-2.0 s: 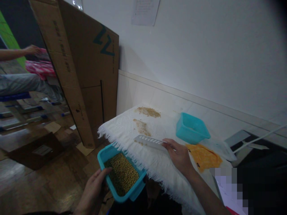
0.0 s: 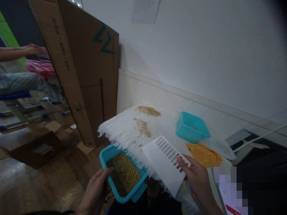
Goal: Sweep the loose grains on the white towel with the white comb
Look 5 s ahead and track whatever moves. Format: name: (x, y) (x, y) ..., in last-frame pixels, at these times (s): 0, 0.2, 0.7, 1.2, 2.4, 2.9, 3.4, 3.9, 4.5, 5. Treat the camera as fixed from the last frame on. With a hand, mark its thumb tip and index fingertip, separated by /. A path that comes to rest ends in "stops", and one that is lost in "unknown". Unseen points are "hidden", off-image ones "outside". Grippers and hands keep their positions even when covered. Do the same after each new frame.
white slotted plastic comb: (166, 164) (163, 166) (162, 157) (159, 156) (156, 150) (162, 155) (170, 140) (149, 129) (154, 137) (160, 140)
teal container of beans: (124, 173) (124, 173) (124, 173) (123, 173) (120, 169) (120, 169) (120, 169) (120, 170) stops
right hand: (176, 155)/(174, 159) (175, 156)/(173, 158) (172, 150)/(171, 152) (168, 148)/(167, 150) (164, 143)/(164, 146) (171, 146)/(170, 148) (176, 133)/(178, 136) (158, 129)/(156, 127) (163, 136)/(159, 136) (170, 140)/(166, 139)

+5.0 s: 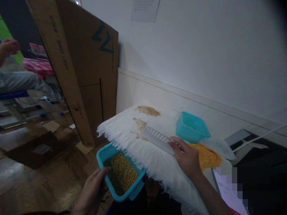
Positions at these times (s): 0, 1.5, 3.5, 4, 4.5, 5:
white slotted plastic comb: (160, 140) (162, 149) (156, 164) (154, 144) (153, 144) (149, 143)
right hand: (170, 140)/(166, 139) (174, 149)/(171, 148) (170, 166)/(163, 162) (163, 144)/(159, 143) (161, 144)/(158, 143) (160, 142)/(156, 142)

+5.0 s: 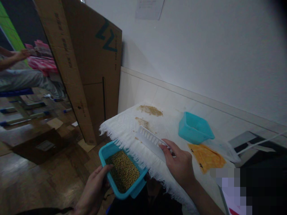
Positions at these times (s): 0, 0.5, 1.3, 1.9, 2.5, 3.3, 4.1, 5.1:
white slotted plastic comb: (152, 143) (151, 143) (143, 155) (149, 134) (148, 136) (147, 136) (143, 138) (141, 134)
right hand: (164, 142)/(159, 142) (161, 142)/(156, 141) (155, 153)/(149, 151) (157, 135)/(154, 135) (155, 134)/(152, 132) (154, 133)/(152, 132) (151, 133)/(149, 132) (148, 130)/(146, 129)

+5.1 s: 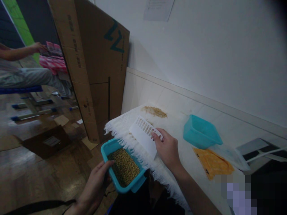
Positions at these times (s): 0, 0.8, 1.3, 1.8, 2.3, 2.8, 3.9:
white slotted plastic comb: (146, 136) (147, 136) (148, 135) (134, 143) (156, 134) (153, 126) (154, 120)
right hand: (154, 132)/(151, 130) (154, 131)/(154, 132) (156, 131)/(155, 130) (143, 146)/(138, 142) (163, 130)/(163, 129) (158, 121)/(160, 122) (160, 121)/(158, 121)

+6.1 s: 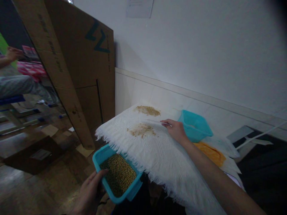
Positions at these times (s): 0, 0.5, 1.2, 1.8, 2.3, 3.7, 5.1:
white slotted plastic comb: (157, 124) (153, 134) (165, 140) (162, 147) (163, 149) (165, 159) (172, 166)
teal container of beans: (117, 174) (121, 176) (124, 179) (126, 181) stops
left hand: (109, 169)/(107, 174) (113, 171)/(111, 175) (117, 173)/(114, 177) (118, 175)/(116, 180) (119, 175)/(115, 182) (120, 175)/(116, 179) (120, 177)/(117, 181)
right hand: (164, 124)/(158, 123) (166, 138)/(157, 135) (173, 141)/(166, 138) (170, 148)/(162, 145) (171, 150)/(164, 148) (176, 158)/(168, 158) (181, 164)/(174, 166)

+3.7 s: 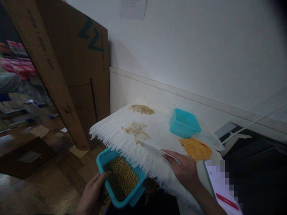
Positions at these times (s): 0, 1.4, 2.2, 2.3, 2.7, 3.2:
white slotted plastic comb: (157, 153) (162, 159) (164, 163) (165, 163) (163, 166) (157, 159)
right hand: (166, 152)/(159, 153) (171, 157)/(164, 159) (174, 163)/(167, 163) (174, 166)/(168, 165) (171, 172)/(166, 170) (167, 163)/(161, 161)

